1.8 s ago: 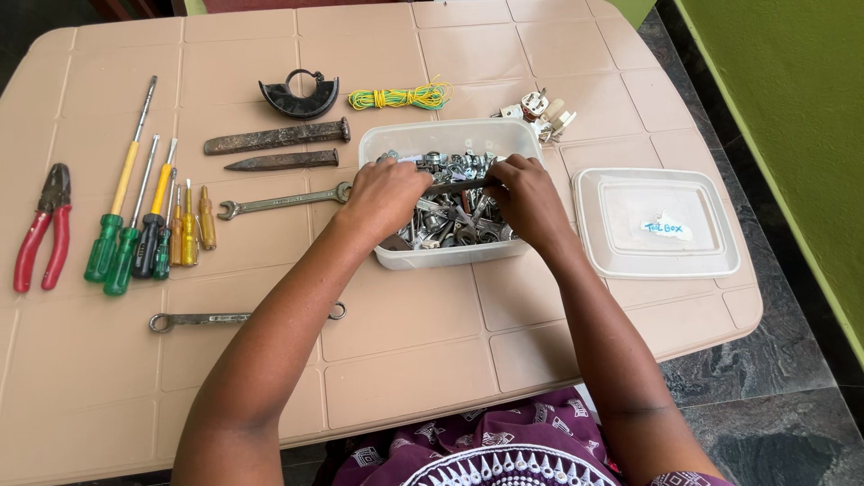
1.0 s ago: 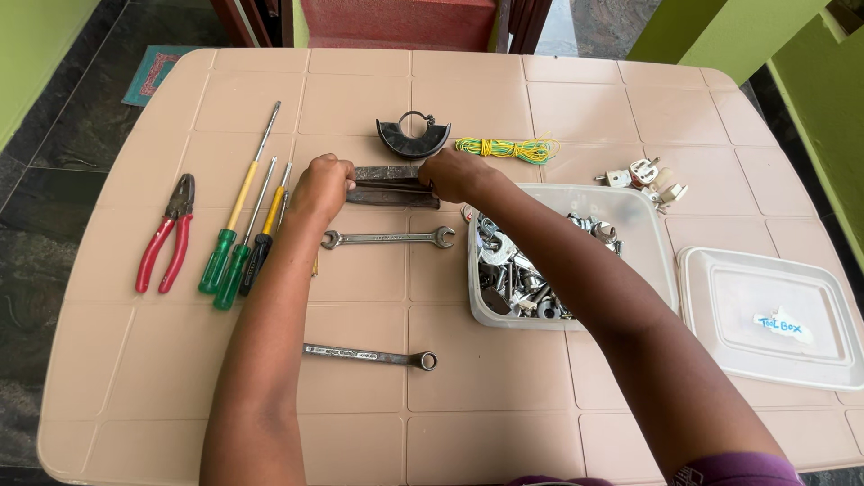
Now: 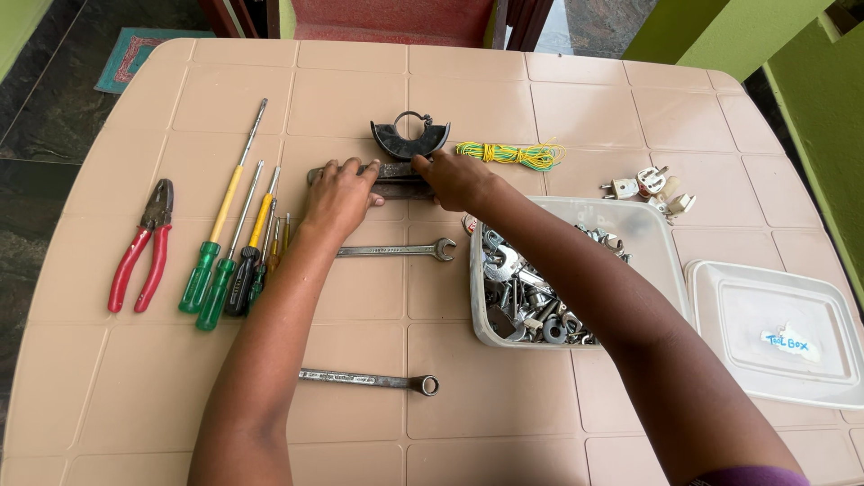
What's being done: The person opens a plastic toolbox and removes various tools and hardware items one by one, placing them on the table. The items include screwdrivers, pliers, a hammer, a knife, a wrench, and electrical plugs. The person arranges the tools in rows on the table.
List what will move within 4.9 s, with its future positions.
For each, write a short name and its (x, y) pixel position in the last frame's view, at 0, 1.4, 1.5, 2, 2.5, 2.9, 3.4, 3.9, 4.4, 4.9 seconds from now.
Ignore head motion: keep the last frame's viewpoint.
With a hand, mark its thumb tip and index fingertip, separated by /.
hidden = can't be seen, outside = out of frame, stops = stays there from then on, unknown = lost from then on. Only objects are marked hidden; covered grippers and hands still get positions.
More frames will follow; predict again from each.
slim open-ended wrench: (389, 251) (399, 237) (402, 229) (402, 220) (379, 217) stops
large silver open-ended wrench: hidden hidden hidden hidden hidden hidden hidden hidden (566, 220) (290, 197)
left hand: (383, 202)/(376, 162) (399, 236)/(404, 230) (402, 232)/(406, 227) (400, 224)/(412, 217) (466, 223)/(477, 210) (503, 295)/(493, 269) (547, 281)/(530, 258) (562, 293)/(554, 256) (540, 233)/(521, 171) (213, 179)/(204, 170)
right hand: (436, 204)/(419, 159) (589, 307)/(581, 290) (587, 309)/(580, 290) (581, 308)/(574, 287) (588, 293)/(583, 277) (563, 311)/(550, 275) (557, 305)/(552, 289) (559, 278)/(558, 269) (556, 212)/(560, 199) (328, 220)/(307, 178)

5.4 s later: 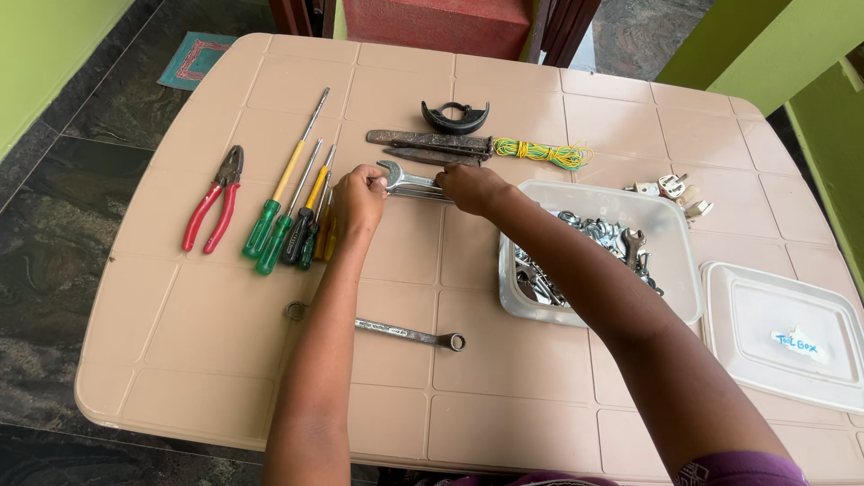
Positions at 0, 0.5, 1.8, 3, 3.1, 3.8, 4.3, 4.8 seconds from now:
large shiny open-ended wrench: hidden hidden hidden hidden hidden (499, 80) (415, 165) (427, 182)
left hand: (381, 180)/(381, 176) (373, 194)/(375, 185) (535, 235)/(554, 216) (575, 207)/(568, 208) (574, 196)/(568, 203) (508, 154)/(509, 126) (387, 164)/(366, 146) (385, 172)/(374, 160)
right hand: (454, 191)/(447, 186) (436, 206)/(439, 193) (577, 294)/(560, 260) (571, 259)/(567, 235) (577, 243)/(578, 226) (491, 89)/(498, 68) (409, 169)/(409, 160) (425, 191)/(423, 179)

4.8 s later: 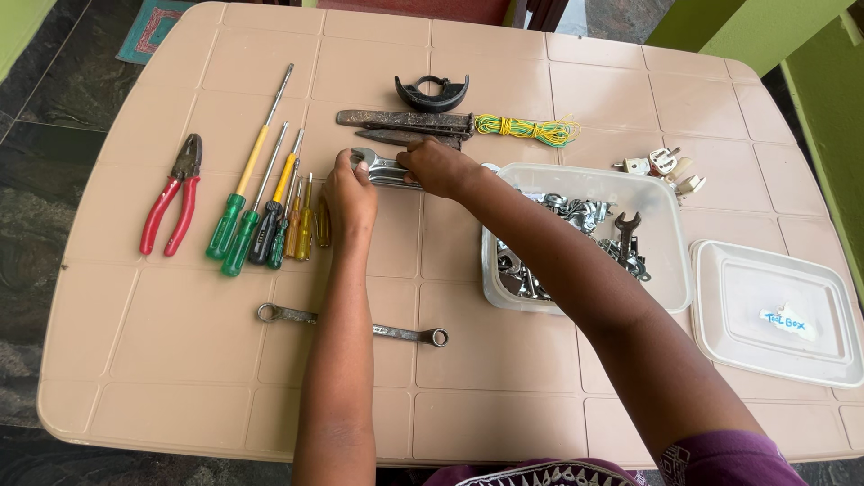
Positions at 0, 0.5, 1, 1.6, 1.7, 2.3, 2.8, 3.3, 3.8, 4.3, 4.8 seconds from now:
small silver wrench with yellow mark: hidden hidden hidden hidden hidden hidden hidden (610, 206) (416, 139) (401, 168) (406, 196)
left hand: (361, 161)/(349, 147) (360, 168)/(342, 159) (360, 169)/(350, 163) (364, 170)/(350, 157) (377, 161)/(361, 141) (519, 217)/(526, 218) (543, 253)/(529, 236) (559, 229)/(557, 193) (371, 122)/(369, 121) (366, 162)/(367, 158) (524, 240)/(522, 243)
right hand: (406, 180)/(403, 166) (412, 189)/(412, 168) (439, 173)/(432, 162) (481, 127)/(488, 126) (523, 164)/(524, 166) (547, 257)/(530, 214) (574, 274)/(579, 247) (639, 208)/(656, 203) (443, 146)/(441, 134) (428, 168)/(420, 157) (544, 275)/(533, 254)

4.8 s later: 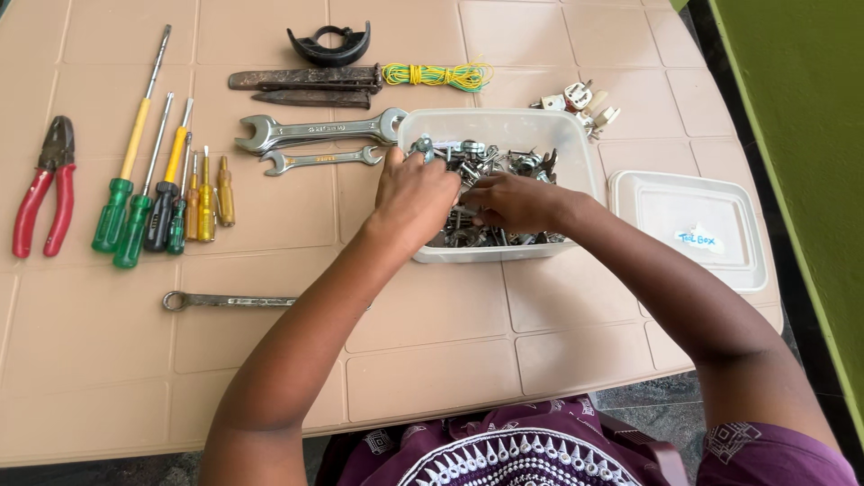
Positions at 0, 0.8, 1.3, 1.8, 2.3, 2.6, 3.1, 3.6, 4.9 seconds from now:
dark steel open-ended wrench: hidden (345, 79) (311, 143) (325, 144) stops
left hand: (447, 193)/(446, 196) (312, 56)/(293, 40) (272, 149)/(261, 136) (283, 134)/(277, 125) (461, 250)/(479, 213) (454, 189)/(463, 178) (432, 199)/(433, 194) (486, 211)/(454, 202) (288, 122)/(285, 120)
right hand: (473, 226)/(462, 207) (403, 118)/(391, 85) (361, 149)/(359, 147) (371, 108)/(361, 101) (525, 251)/(483, 222) (504, 228)/(483, 188) (511, 171)/(512, 168) (534, 218)/(510, 199) (342, 143)/(343, 127)

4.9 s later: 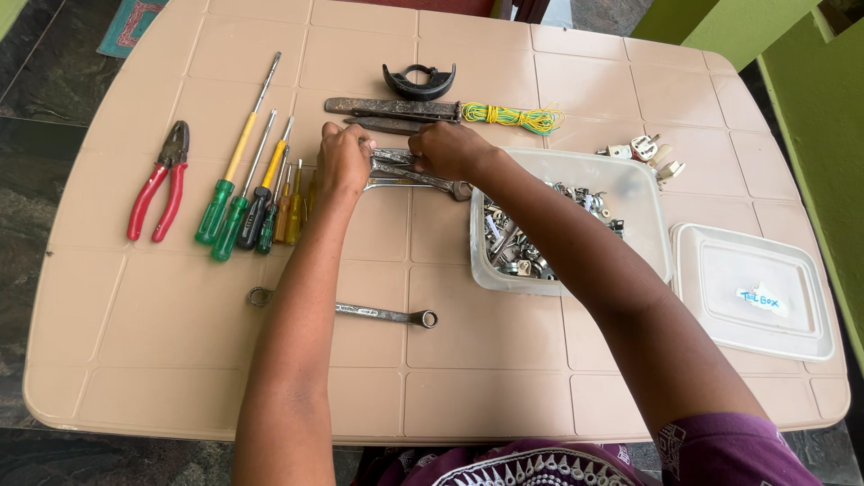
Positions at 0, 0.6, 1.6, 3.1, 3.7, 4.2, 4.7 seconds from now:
long dark drill bit: hidden hidden (453, 173) (398, 226) stops
long rusty bolt: hidden hidden hidden hidden (553, 166) (383, 194) (387, 215)
left hand: (370, 143)/(367, 141) (516, 230)/(511, 223) (430, 176)/(421, 168) (509, 190)/(511, 188) (556, 173)/(550, 166) (365, 201)/(372, 195) (380, 202)/(387, 196)
right hand: (418, 167)/(420, 152) (528, 240)/(523, 228) (500, 191)/(491, 176) (533, 216)/(538, 206) (582, 170)/(593, 169) (406, 208)/(407, 198) (444, 173)/(437, 168)

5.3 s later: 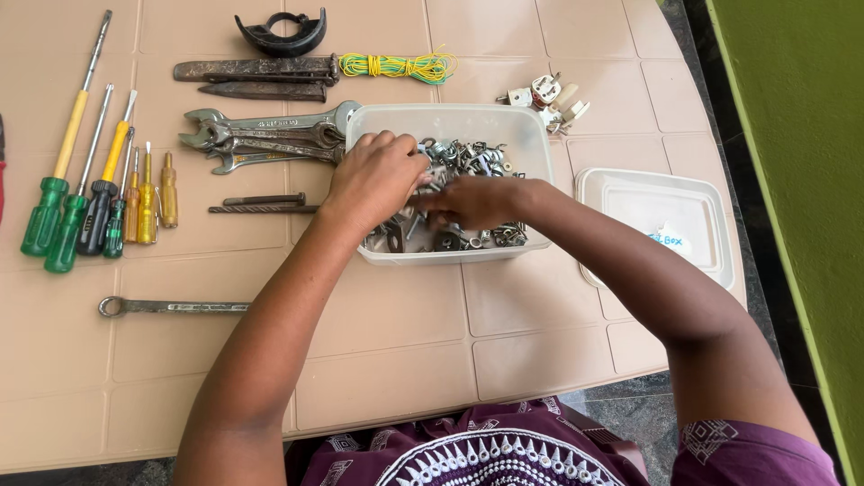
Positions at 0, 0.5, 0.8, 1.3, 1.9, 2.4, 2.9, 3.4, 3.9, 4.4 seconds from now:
short dark drill bit: hidden hidden hidden hidden (345, 114) (267, 215) (257, 201) stops
flat brown metal plate with hole: hidden (367, 185) (367, 185) (367, 185) (367, 185) (367, 185) (367, 185) (401, 146) (432, 111) (400, 95)
left hand: (424, 177)/(418, 171) (424, 234)/(417, 200) (403, 195)/(411, 183) (405, 149)/(408, 142) (307, 118)/(314, 107) (243, 228)/(236, 219) (343, 180)/(339, 167) (392, 169)/(401, 163) (426, 109)/(421, 98) (391, 88)/(388, 74)
right hand: (446, 216)/(416, 213) (474, 169)/(467, 161) (445, 199)/(430, 178) (459, 213)/(465, 201) (365, 140)/(371, 127) (297, 228)/(291, 215) (356, 120)/(377, 118) (435, 166)/(430, 160) (445, 113)/(437, 105) (416, 105)/(419, 96)

